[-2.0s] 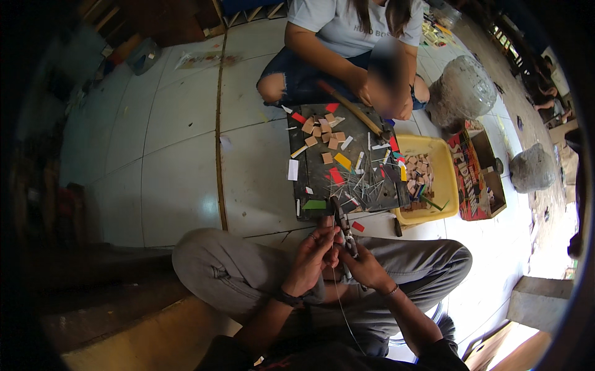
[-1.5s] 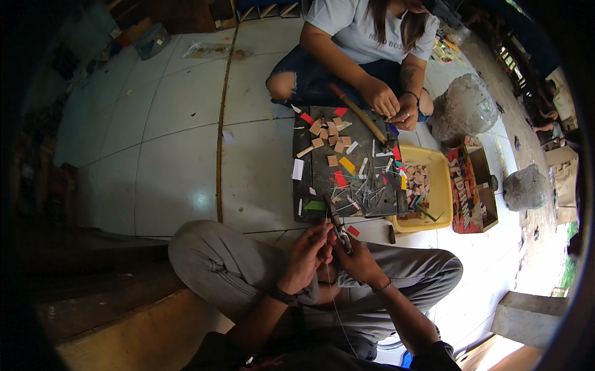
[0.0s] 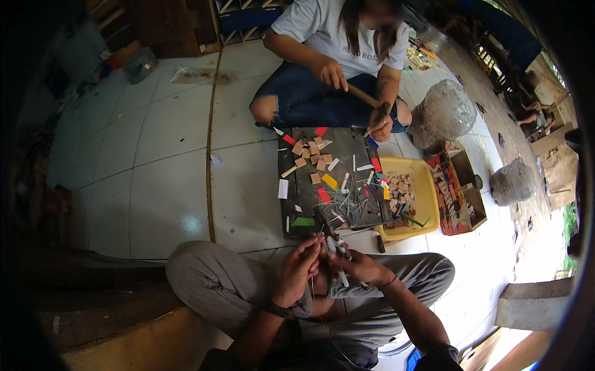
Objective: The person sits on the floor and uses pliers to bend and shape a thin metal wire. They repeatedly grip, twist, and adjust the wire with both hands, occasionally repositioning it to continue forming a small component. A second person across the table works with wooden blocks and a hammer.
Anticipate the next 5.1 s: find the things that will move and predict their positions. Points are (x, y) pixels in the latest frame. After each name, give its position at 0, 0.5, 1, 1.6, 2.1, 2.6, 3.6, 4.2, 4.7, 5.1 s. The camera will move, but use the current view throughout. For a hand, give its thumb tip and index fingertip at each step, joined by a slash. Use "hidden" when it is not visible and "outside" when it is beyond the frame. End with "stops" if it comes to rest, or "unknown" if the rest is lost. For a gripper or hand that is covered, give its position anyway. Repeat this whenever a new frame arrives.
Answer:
white-handled pliers: (332, 241) (335, 230) (339, 243) (327, 270) (408, 270) (440, 266) (435, 265) (437, 265) (435, 264) (402, 257)
long thin metal wire: (315, 301) (318, 300) (317, 301) (344, 318) (409, 310) (425, 289) (418, 292) (421, 293) (420, 302) (393, 298)
left hand: (316, 248)/(319, 238) (314, 247)/(320, 237) (311, 247)/(318, 238) (300, 248)/(296, 234) (353, 252)/(350, 246) (359, 231)/(367, 221) (366, 229)/(365, 227) (379, 249)/(384, 243) (337, 188)/(341, 178) (340, 221)/(342, 211)
right hand: (331, 256)/(328, 253) (336, 250)/(334, 247) (337, 264)/(336, 256) (329, 298)/(325, 277) (399, 289)/(390, 278) (429, 276)/(423, 263) (422, 274)/(418, 263) (426, 274)/(419, 262) (424, 272)/(418, 261) (389, 271)/(381, 258)

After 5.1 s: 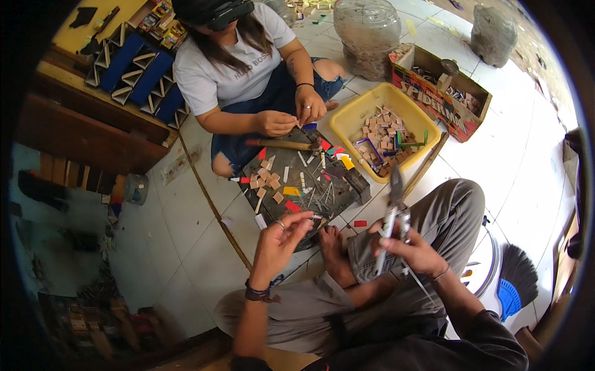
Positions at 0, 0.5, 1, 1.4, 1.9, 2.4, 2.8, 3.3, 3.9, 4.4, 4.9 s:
white-handled pliers: (395, 218) (342, 256) (335, 259) (338, 254) (335, 257) (337, 257) (336, 255) (337, 254) (338, 255) (340, 256) (326, 246)
long thin metal wire: (405, 266) (332, 276) (323, 274) (324, 270) (321, 276) (321, 276) (322, 275) (323, 275) (326, 276) (334, 273) (320, 271)
left hand: (306, 225)/(308, 212) (291, 250)/(284, 232) (281, 246)/(273, 225) (278, 243)/(272, 226) (268, 235)/(274, 223) (263, 235)/(272, 224) (265, 235)/(273, 225) (268, 233)/(276, 224) (272, 233)/(277, 225) (270, 233)/(274, 227) (265, 233)/(276, 223)
right hand: (384, 243)/(373, 231) (341, 286)/(327, 282) (341, 284)/(328, 282) (342, 279)/(329, 274) (333, 287)/(324, 279) (336, 287)/(327, 279) (336, 285)/(327, 278) (337, 286)/(328, 279) (335, 287)/(328, 277) (337, 288)/(329, 277) (322, 275)/(316, 262)

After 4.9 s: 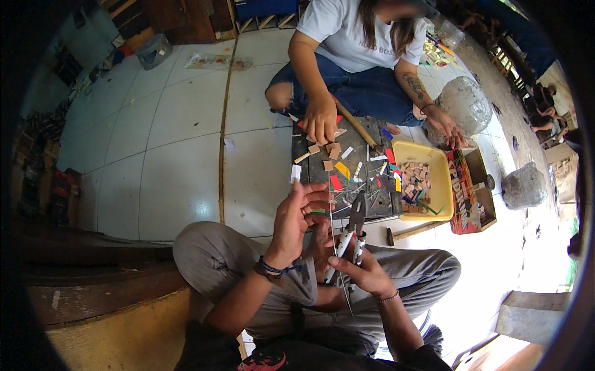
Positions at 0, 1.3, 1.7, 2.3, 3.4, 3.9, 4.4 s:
white-handled pliers: (351, 238) (353, 224) (352, 225) (347, 227) (348, 228) (342, 228) (337, 223)
long thin metal wire: (336, 257) (329, 285) (329, 285) (326, 284) (331, 280) stops
left hand: (312, 190)/(323, 187) (342, 219)/(346, 207) (341, 219)/(345, 206) (335, 206)/(341, 207) (338, 212)/(340, 203) (333, 219)/(336, 209) (331, 213)/(331, 203)
right hand: (332, 262)/(328, 246) (346, 244)/(345, 231) (345, 243)/(350, 226) (344, 245)/(349, 236) (340, 261)/(340, 257) (337, 256)/(336, 263) (334, 249)/(336, 251)

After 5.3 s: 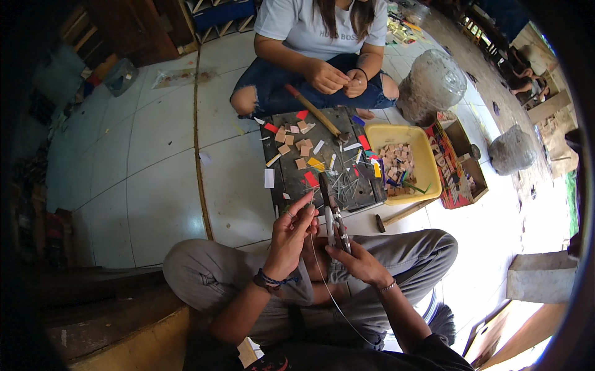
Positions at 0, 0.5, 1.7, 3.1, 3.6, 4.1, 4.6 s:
white-handled pliers: (333, 215) (331, 226) (346, 219) (341, 227) (338, 226) (331, 223) (331, 220)
long thin metal wire: (321, 272) (321, 275) (333, 279) stops
left hand: (313, 211)/(312, 194) (313, 210)/(311, 193) (333, 227)/(332, 203) (329, 225)/(330, 204) (326, 224)/(325, 204) (321, 222)/(319, 203) (318, 221)/(315, 203)
right hand: (331, 250)/(327, 244) (331, 265)/(331, 242) (343, 253)/(344, 232) (342, 263)/(344, 237) (340, 261)/(341, 240) (332, 251)/(336, 240) (336, 245)/(346, 236)

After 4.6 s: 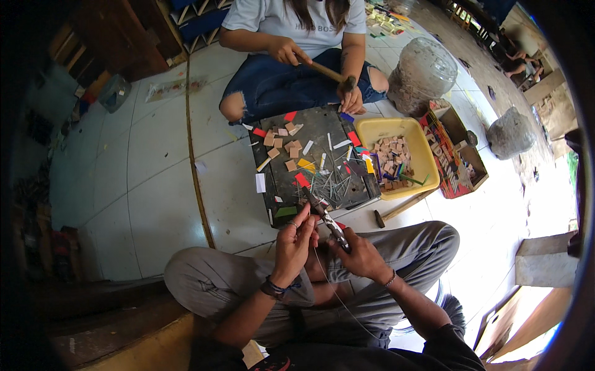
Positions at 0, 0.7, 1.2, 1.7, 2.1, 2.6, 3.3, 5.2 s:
white-handled pliers: (327, 220) (326, 215) (331, 212) (334, 225) (336, 226) (343, 219) (337, 223) (337, 227)
long thin metal wire: (327, 279) (326, 280) (327, 279) (328, 278) (327, 280) (344, 280) (341, 283) (340, 286)
left hand: (313, 222)/(309, 203) (309, 217)/(307, 200) (311, 217)/(307, 201) (310, 218)/(307, 201) (311, 218)/(310, 202) (331, 234)/(323, 209) (326, 231)/(319, 207) (323, 231)/(316, 210)
right hand: (334, 245)/(343, 235) (334, 241)/(337, 229) (336, 242)/(335, 219) (343, 262)/(345, 226) (344, 260)/(346, 229) (346, 252)/(348, 228) (342, 259)/(341, 233) (339, 253)/(343, 244)

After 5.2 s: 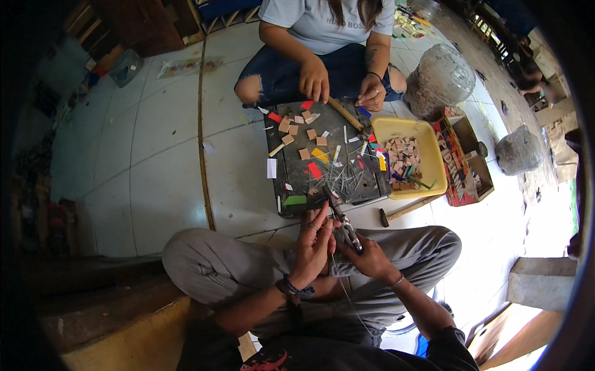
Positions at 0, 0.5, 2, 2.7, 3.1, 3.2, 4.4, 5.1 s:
white-handled pliers: (343, 221) (342, 217) (479, 267) (417, 288) (421, 283) (422, 284) (426, 286) (426, 286)
long thin metal wire: (341, 281) (333, 273) (365, 309) hidden hidden hidden hidden hidden
left hand: (330, 224)/(325, 202) (325, 223)/(318, 202) (348, 248)/(350, 227) outside outside outside outside outside
right hand: (342, 247)/(347, 239) (350, 244)/(359, 236) (453, 281)/(453, 274) (405, 299)/(418, 289) (408, 288)/(422, 279) (408, 286)/(422, 278) (338, 342)/(334, 335) (396, 324)/(389, 321)

